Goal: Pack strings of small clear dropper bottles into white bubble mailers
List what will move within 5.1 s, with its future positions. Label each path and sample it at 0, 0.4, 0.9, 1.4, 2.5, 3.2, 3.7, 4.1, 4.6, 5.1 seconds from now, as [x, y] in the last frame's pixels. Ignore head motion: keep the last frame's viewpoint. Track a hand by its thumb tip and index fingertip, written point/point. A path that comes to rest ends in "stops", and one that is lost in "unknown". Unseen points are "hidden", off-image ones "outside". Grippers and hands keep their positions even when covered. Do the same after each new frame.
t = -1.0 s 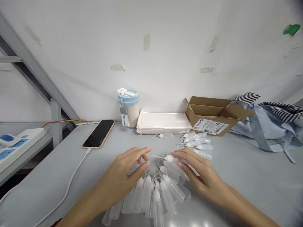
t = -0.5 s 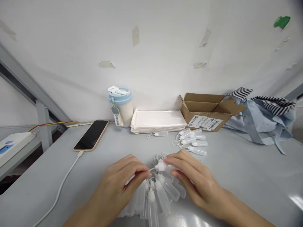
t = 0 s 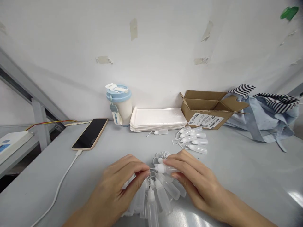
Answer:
small clear dropper bottle: [166, 169] [166, 170] [166, 174] [167, 175] [169, 179] [170, 187] stops
small clear dropper bottle: [198, 149] [198, 149] [198, 149] [198, 149] [198, 149] hidden hidden hidden [200, 148] [184, 146]
left hand: [145, 170]/[150, 175] [145, 169]/[151, 176] [147, 174]/[154, 177] [146, 175]/[154, 182] [147, 181]/[154, 186] [148, 173]/[142, 186] [150, 168]/[145, 180] [149, 171]/[144, 182] [151, 153]/[151, 160] [149, 156]/[150, 151]
right hand: [176, 173]/[163, 164] [176, 172]/[163, 162] [177, 177]/[164, 167] [176, 176]/[161, 168] [176, 180]/[162, 171] [193, 170]/[184, 152] [188, 159]/[183, 152] [191, 145]/[187, 145] [199, 148]/[198, 148] [186, 148]/[179, 151]

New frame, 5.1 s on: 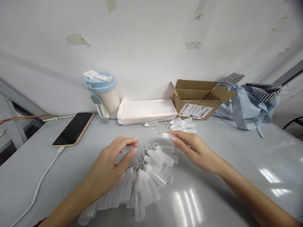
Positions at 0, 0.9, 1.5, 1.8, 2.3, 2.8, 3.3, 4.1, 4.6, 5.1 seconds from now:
small clear dropper bottle: [171, 137] [166, 159] [165, 166] [165, 168] [166, 169] [165, 170] [166, 173] [162, 164] stops
left hand: [136, 148]/[138, 144] [138, 159]/[143, 164] [144, 163]/[145, 176] [143, 168]/[144, 181] [143, 170]/[145, 181] [144, 170]/[148, 182] [142, 172]/[147, 183] [139, 167]/[142, 174] [139, 168]/[141, 179] [140, 167]/[142, 180]
right hand: [174, 139]/[167, 142] [166, 147]/[171, 167] [165, 151]/[163, 169] [165, 151]/[162, 171] [165, 152]/[163, 171] [165, 153]/[161, 172] [164, 158]/[158, 173] [159, 165]/[161, 167] [160, 168]/[157, 168] [161, 172]/[155, 165]

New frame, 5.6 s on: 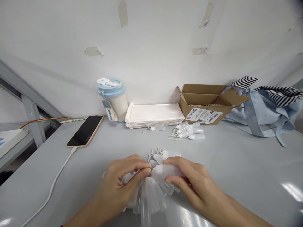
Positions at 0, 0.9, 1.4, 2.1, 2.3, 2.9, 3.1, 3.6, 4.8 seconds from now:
small clear dropper bottle: [168, 170] [171, 173] [167, 164] [167, 164] [167, 164] hidden hidden hidden hidden
small clear dropper bottle: [197, 137] [197, 137] [197, 137] [187, 137] [184, 137] [173, 155] [172, 160] [169, 168] [167, 176]
left hand: [150, 168]/[153, 180] [147, 168]/[153, 175] [142, 162]/[149, 173] [136, 159]/[141, 158] [136, 158]/[142, 157] [143, 164]/[149, 155] [142, 166]/[150, 160] [149, 171]/[150, 176] [150, 168]/[151, 183]
right hand: [168, 177]/[162, 166] [177, 185]/[166, 166] [195, 129]/[192, 132] [186, 138]/[180, 136] [185, 138]/[178, 135] [178, 160]/[167, 151] [177, 164]/[165, 155] [171, 168]/[161, 165] [171, 176]/[158, 173]

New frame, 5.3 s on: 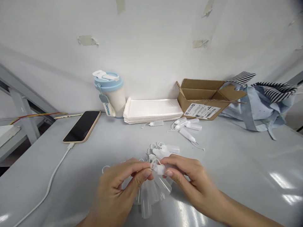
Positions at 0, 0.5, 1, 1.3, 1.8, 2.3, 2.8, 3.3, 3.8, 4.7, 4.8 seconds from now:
small clear dropper bottle: [165, 170] [166, 166] [165, 170] [165, 171] [165, 170] [167, 170] [168, 158] [166, 165] [167, 169] stops
small clear dropper bottle: [187, 135] [187, 135] [187, 135] [187, 135] [187, 135] [187, 135] [187, 135] [187, 135] [188, 135] [173, 148] [172, 150]
left hand: [146, 169]/[155, 171] [146, 166]/[151, 171] [146, 170]/[151, 176] [147, 172]/[154, 178] [147, 169]/[152, 173] [145, 168]/[150, 174] [138, 157]/[138, 144] [136, 156]/[135, 139] [135, 154]/[134, 139] [142, 160]/[149, 153] [142, 161]/[150, 159]
right hand: [167, 170]/[156, 168] [169, 166]/[158, 163] [168, 170]/[158, 168] [168, 170]/[157, 170] [167, 172]/[158, 168] [168, 171]/[160, 169] [171, 162]/[167, 154] [169, 166]/[167, 163] [198, 131]/[183, 132] [177, 152]/[169, 143] [176, 152]/[168, 145]

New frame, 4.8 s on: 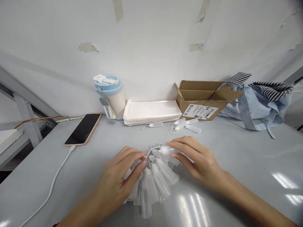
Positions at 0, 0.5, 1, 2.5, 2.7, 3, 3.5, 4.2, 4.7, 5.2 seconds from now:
small clear dropper bottle: [170, 150] [167, 160] [166, 161] [165, 167] [166, 164] [165, 167] [164, 171] [182, 141] [177, 152] [176, 154]
left hand: [142, 162]/[149, 160] [143, 163]/[152, 167] [144, 164]/[154, 167] [146, 168]/[153, 173] [149, 169]/[150, 170] [146, 167]/[151, 175] [144, 174]/[151, 180] [138, 162]/[142, 157] [139, 161]/[143, 160] [139, 160]/[141, 157]
right hand: [175, 153]/[167, 145] [174, 159]/[164, 154] [175, 161]/[164, 155] [177, 168]/[163, 160] [180, 164]/[165, 159] [178, 166]/[163, 161] [178, 170]/[161, 162] [180, 144]/[179, 136] [173, 149]/[171, 151] [176, 144]/[175, 151]

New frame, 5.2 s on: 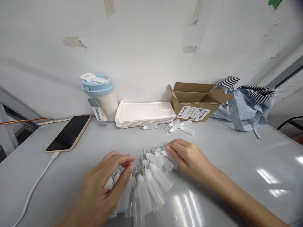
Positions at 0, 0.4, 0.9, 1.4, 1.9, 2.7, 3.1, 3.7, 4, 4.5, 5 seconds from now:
small clear dropper bottle: [150, 127] [150, 127] [149, 128] [160, 131] [151, 160] [148, 166] [148, 167] [148, 173] [147, 170] [148, 171] [150, 179]
left hand: [130, 168]/[133, 163] [127, 166]/[130, 162] [123, 164]/[128, 162] [121, 160]/[126, 160] [125, 168]/[132, 168] [126, 171]/[133, 174] [126, 172]/[131, 175] [127, 178]/[135, 180] [127, 174]/[135, 176] [126, 171]/[131, 176] [124, 182]/[132, 187]
right hand: [170, 147]/[169, 155] [174, 141]/[169, 144] [157, 130]/[147, 130] [163, 132]/[157, 129] [163, 160]/[152, 154] [165, 166]/[151, 163] [165, 167]/[151, 163] [169, 173]/[150, 168] [168, 172]/[151, 166] [160, 176]/[152, 161] [164, 182]/[154, 168]

